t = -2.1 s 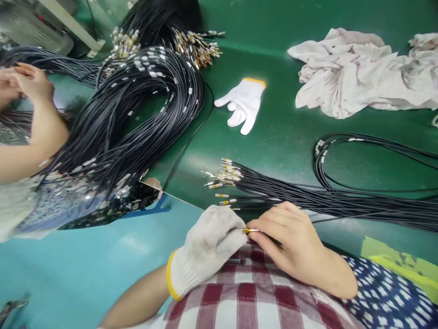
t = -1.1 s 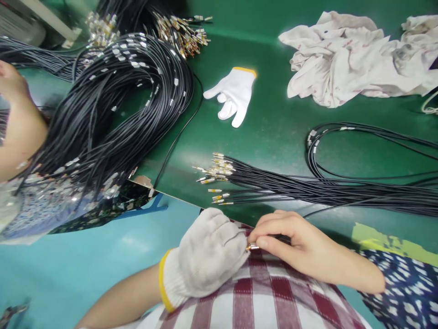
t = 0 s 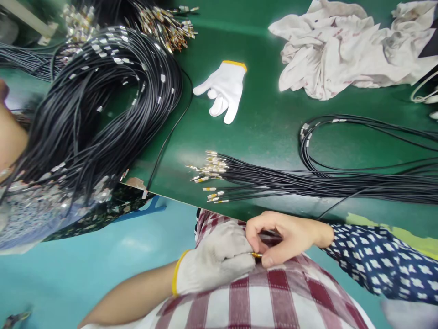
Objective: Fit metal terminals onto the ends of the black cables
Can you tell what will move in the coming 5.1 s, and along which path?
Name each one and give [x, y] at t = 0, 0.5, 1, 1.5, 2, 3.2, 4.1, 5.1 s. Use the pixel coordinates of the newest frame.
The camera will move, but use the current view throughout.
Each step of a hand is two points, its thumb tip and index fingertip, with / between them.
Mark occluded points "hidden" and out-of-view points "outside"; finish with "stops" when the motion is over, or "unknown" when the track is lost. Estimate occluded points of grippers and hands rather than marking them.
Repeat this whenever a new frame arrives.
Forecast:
black cable with metal terminal: [332, 208] [332, 208] [319, 207] [318, 207] [321, 207] [325, 207] stops
left hand: [257, 257]/[262, 269] [238, 212]/[233, 238] [238, 216]/[236, 244] [237, 217]/[235, 249] [238, 219]/[234, 252] [239, 221]/[233, 253] [238, 242]/[236, 256] [241, 245]/[240, 261]
right hand: [261, 270]/[260, 256] [256, 223]/[251, 219] [248, 226]/[249, 229] [250, 225]/[251, 230] [247, 225]/[246, 229] [247, 228]/[243, 235] [253, 242]/[258, 245] [259, 246]/[260, 246]

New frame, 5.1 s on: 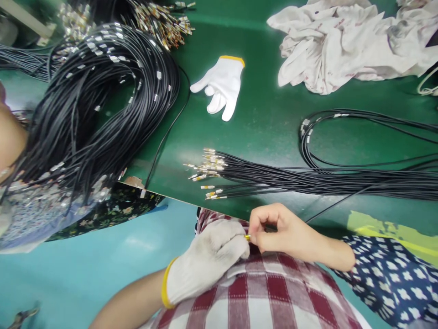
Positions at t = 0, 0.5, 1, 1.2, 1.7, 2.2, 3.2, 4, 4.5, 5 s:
black cable with metal terminal: [327, 208] [338, 204] [340, 202] [338, 201] [344, 200] [345, 199] [344, 202] [348, 203] [348, 200] [346, 203]
small piece of yellow tape: hidden hidden hidden hidden hidden [254, 214] [253, 220] [278, 221] [281, 221] [272, 221]
left hand: [240, 244]/[239, 260] [243, 229]/[247, 246] [244, 226]/[246, 244] [242, 229]/[243, 249] [244, 218]/[246, 239] [248, 217]/[247, 231] [247, 222]/[248, 235] [246, 214]/[247, 237] [238, 214]/[243, 227] [245, 219]/[259, 210]
right hand: [258, 246]/[258, 245] [261, 220]/[256, 220] [264, 224]/[262, 225] [260, 223]/[257, 220] [262, 215]/[260, 216] [265, 213]/[262, 218] [266, 234]/[268, 226] [284, 221]/[280, 229] [284, 223]/[283, 226] [276, 222]/[273, 227]

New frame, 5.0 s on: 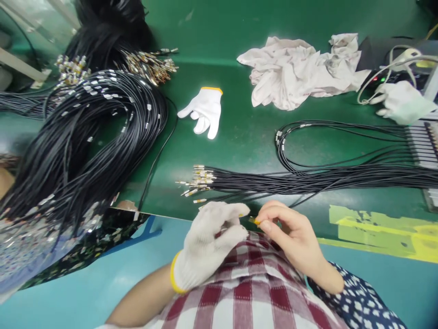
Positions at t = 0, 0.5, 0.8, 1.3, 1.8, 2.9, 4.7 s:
small piece of yellow tape: [256, 221] [241, 215] [236, 209] [245, 205] [243, 210] [248, 218] hidden
left hand: [234, 223]/[244, 213] [238, 211]/[239, 218] [232, 207]/[235, 211] [231, 221]/[246, 211] [229, 218]/[246, 213] [246, 218]/[248, 223] [194, 215]/[201, 221]
right hand: [260, 221]/[257, 226] [251, 210]/[247, 212] [239, 214]/[238, 208] [251, 202]/[248, 206] [245, 205]/[244, 206] [252, 216]/[249, 220] [329, 271]/[334, 281]

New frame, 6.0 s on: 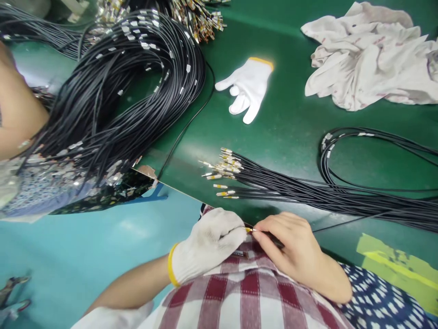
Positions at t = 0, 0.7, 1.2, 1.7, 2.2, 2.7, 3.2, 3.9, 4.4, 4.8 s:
black cable with metal terminal: [339, 225] [341, 227] [343, 230] [348, 232] [346, 230] [346, 229] [341, 226] [341, 226] hidden hidden
black cable with metal terminal: hidden hidden hidden hidden hidden hidden [324, 214] [324, 216] [316, 220] [319, 229]
left hand: [238, 227]/[237, 241] [245, 232]/[242, 246] [255, 235]/[245, 253] [258, 242]/[248, 258] [257, 244]/[250, 260] [258, 242]/[250, 258] [223, 214]/[219, 231] [224, 218]/[226, 233] [227, 224]/[224, 243] [233, 231]/[226, 248]
right hand: [256, 232]/[256, 239] [252, 229]/[258, 245] [255, 239]/[263, 256] [256, 244]/[270, 262] [258, 245]/[272, 262] [259, 244]/[272, 262] [256, 218]/[256, 211] [257, 224]/[257, 226] [245, 229]/[244, 235] [239, 233]/[248, 247]

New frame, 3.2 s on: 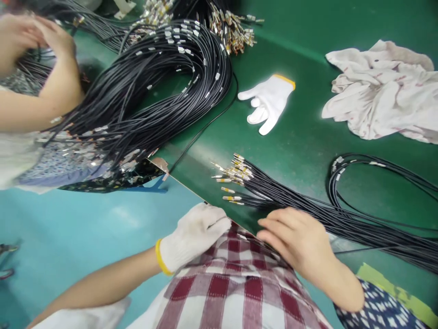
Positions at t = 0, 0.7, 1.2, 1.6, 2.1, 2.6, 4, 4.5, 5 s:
black cable with metal terminal: [328, 235] [329, 237] [321, 240] [322, 249] [325, 250] [326, 251] [335, 250] hidden hidden
black cable with metal terminal: hidden hidden hidden hidden hidden [308, 228] [323, 231] [314, 233] [310, 242]
left hand: [226, 218]/[220, 234] [228, 222]/[229, 237] [231, 229]/[226, 246] [235, 236]/[227, 252] [243, 226]/[240, 250] [248, 231]/[240, 255] [222, 211]/[219, 225] [221, 220]/[221, 236] [224, 224]/[225, 239]
right hand: [259, 228]/[260, 221] [261, 234]/[260, 236] [248, 236]/[246, 242] [242, 239]/[248, 255] [247, 237]/[253, 255] [250, 240]/[259, 259] [258, 213]/[258, 211] [240, 223]/[239, 229] [238, 227]/[240, 238]

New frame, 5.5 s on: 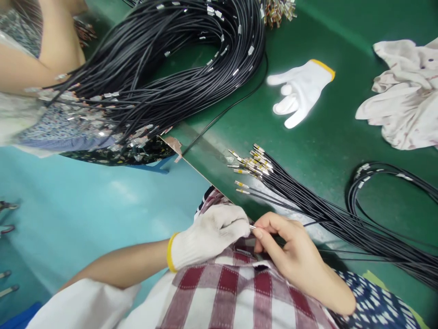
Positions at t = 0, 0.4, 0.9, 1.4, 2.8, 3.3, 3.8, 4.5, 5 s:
white glove with yellow cuff: [302, 90] [302, 90] [302, 90] [302, 90] [292, 107] hidden hidden hidden hidden
black cable with metal terminal: [337, 251] [342, 252] [348, 252] [350, 252] hidden hidden hidden hidden hidden
left hand: [245, 222]/[239, 237] [255, 220]/[246, 241] [263, 227]/[248, 253] [266, 236]/[249, 258] unknown
right hand: [254, 230]/[256, 242] [258, 232]/[258, 249] [263, 239]/[261, 256] [264, 244]/[265, 263] [308, 60]/[311, 58] unknown

